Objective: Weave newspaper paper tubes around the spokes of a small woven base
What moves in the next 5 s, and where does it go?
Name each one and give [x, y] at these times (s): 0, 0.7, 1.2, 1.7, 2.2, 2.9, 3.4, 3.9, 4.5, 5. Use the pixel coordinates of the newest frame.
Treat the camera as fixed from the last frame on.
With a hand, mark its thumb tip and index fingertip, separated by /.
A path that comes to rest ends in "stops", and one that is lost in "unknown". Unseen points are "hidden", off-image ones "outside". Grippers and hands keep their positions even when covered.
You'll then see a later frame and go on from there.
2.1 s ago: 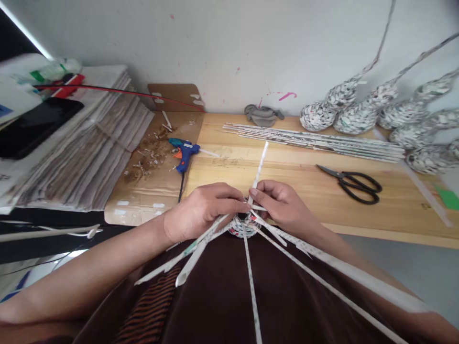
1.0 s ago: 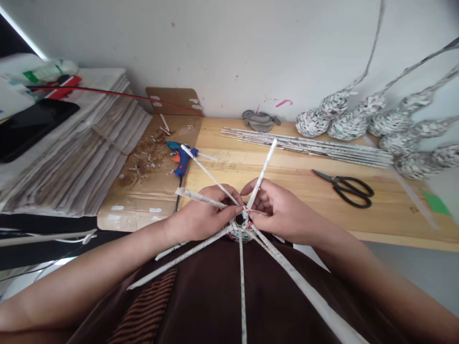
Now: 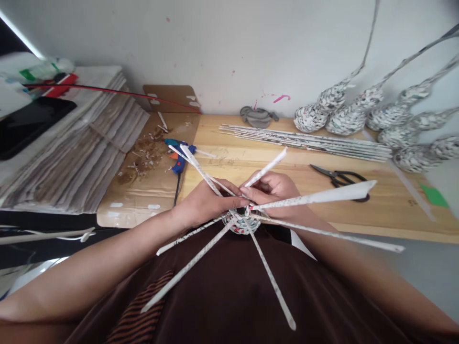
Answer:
woven newspaper base with spokes: [242, 219] [235, 192] [243, 163] [243, 153] [247, 171] [243, 150] [236, 140] stops
left hand: [248, 202]/[245, 200] [235, 178]/[229, 181] [226, 161]/[221, 163] [234, 133]/[226, 144] [238, 156]/[242, 157] [228, 142]/[229, 143] [219, 132]/[219, 130] [219, 131]/[217, 128] stops
right hand: [240, 190]/[243, 192] [262, 173]/[260, 178] [272, 173]/[267, 176] [259, 135]/[251, 135] [242, 135]/[240, 139] [248, 137]/[242, 136] [259, 125]/[251, 126] [259, 128]/[261, 128] [259, 136]/[258, 133] [261, 141]/[263, 139]

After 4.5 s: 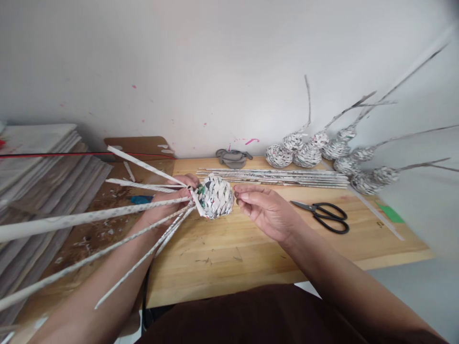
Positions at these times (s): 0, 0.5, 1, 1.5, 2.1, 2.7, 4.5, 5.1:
single rolled newspaper tube: hidden hidden hidden hidden hidden [289, 197] [287, 170] [290, 168]
right hand: [240, 196]/[238, 191] [242, 196]/[243, 193] [242, 191]/[239, 189] [242, 196]/[240, 191] [241, 190]/[239, 189] [233, 199]/[229, 200] [240, 180]/[227, 179] [241, 181]/[228, 181]

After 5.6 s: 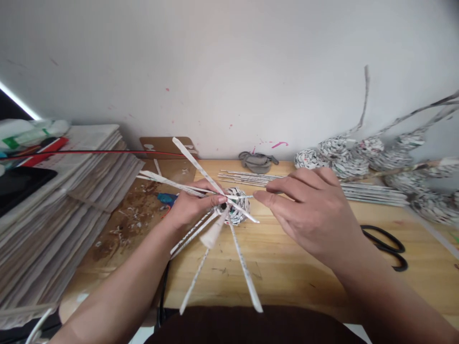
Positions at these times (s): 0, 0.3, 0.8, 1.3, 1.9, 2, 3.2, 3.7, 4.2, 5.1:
woven newspaper base with spokes: [234, 205] [233, 199] [234, 199] [232, 196] [227, 190] [227, 189] [228, 190] [191, 184] [111, 236] [116, 260]
blue hot glue gun: [168, 200] [168, 200] [168, 200] [168, 200] [168, 200] [168, 200] [168, 200] [168, 200] [168, 200] [182, 212]
single rolled newspaper tube: [344, 183] [343, 197] [333, 211] [333, 216] [332, 207] [333, 206] [344, 217] [341, 215] [283, 243] [283, 243]
left hand: [228, 199]/[226, 196] [230, 199]/[229, 196] [234, 204]/[236, 200] [234, 205]/[236, 200] [226, 196]/[228, 192] [226, 196]/[228, 191] [226, 196]/[229, 192] [184, 188]/[185, 186] [74, 255]/[72, 247] [84, 272]/[87, 263]
right hand: [271, 195]/[260, 197] [267, 202]/[259, 201] [244, 206]/[244, 206] [246, 204]/[247, 205] [262, 197]/[261, 201] [264, 196]/[262, 201] [255, 198]/[252, 203] [261, 190]/[259, 195] [176, 225]/[200, 237] [168, 232]/[178, 232]

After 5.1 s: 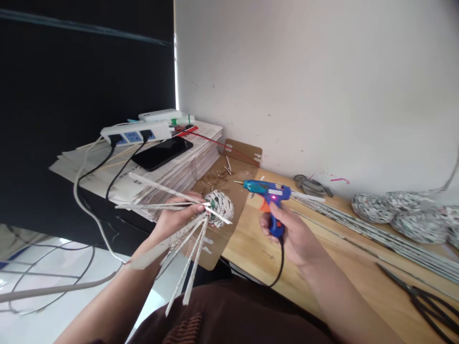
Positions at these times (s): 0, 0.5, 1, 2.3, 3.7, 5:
woven newspaper base with spokes: [218, 208] [231, 212] [232, 211] [231, 208] [241, 217] [256, 225]
blue hot glue gun: [271, 196] [278, 239] [271, 243] [274, 228] [243, 194] [243, 194]
single rolled newspaper tube: [351, 243] [351, 243] [351, 243] [351, 243] [368, 255] [377, 263]
left hand: [204, 206]/[204, 203] [216, 213]/[214, 210] [217, 215]/[215, 211] [219, 209]/[217, 205] [227, 215]/[227, 214] [246, 223]/[244, 219]
right hand: [268, 203]/[263, 208] [267, 262]/[266, 264] [265, 265]/[262, 245] [279, 237]/[265, 253] [309, 219]/[306, 219] [299, 244]/[285, 238]

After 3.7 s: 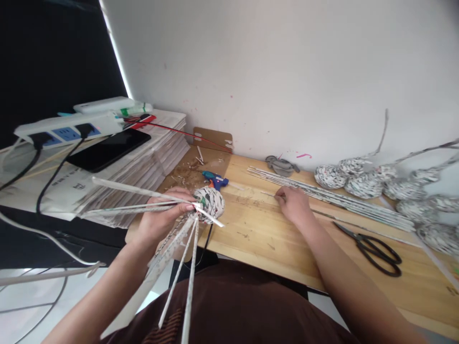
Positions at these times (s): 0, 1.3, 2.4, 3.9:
woven newspaper base with spokes: [209, 204] [225, 209] [232, 206] [274, 192]
single rolled newspaper tube: [327, 216] [325, 222] [333, 230] [374, 223]
left hand: [194, 205]/[193, 203] [214, 209]/[212, 205] [230, 212]/[230, 205] [277, 193]/[278, 193]
right hand: [279, 195]/[277, 196] [259, 219]/[247, 216] [261, 219]/[256, 222] [286, 196]/[283, 194]

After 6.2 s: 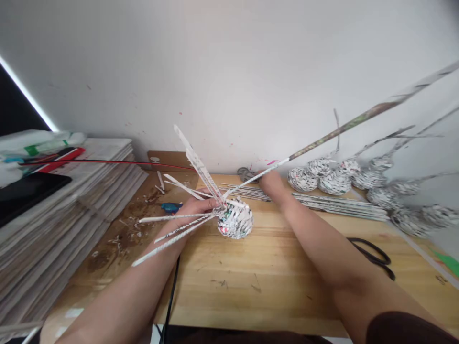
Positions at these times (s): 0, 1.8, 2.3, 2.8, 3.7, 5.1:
woven newspaper base with spokes: [235, 219] [237, 221] [233, 217] [233, 212] [237, 231] [238, 222]
single rolled newspaper tube: [323, 140] [327, 185] [320, 174] [314, 160] [335, 216] [320, 180]
left hand: [224, 202]/[220, 203] [238, 207]/[231, 209] [235, 203]/[229, 205] [233, 198]/[225, 201] [236, 217]/[232, 215] [240, 209]/[234, 211]
right hand: [258, 179]/[252, 177] [256, 178]/[256, 176] [258, 178]/[252, 173] [252, 177]/[252, 167] [258, 164]/[259, 158] [245, 215]/[245, 213]

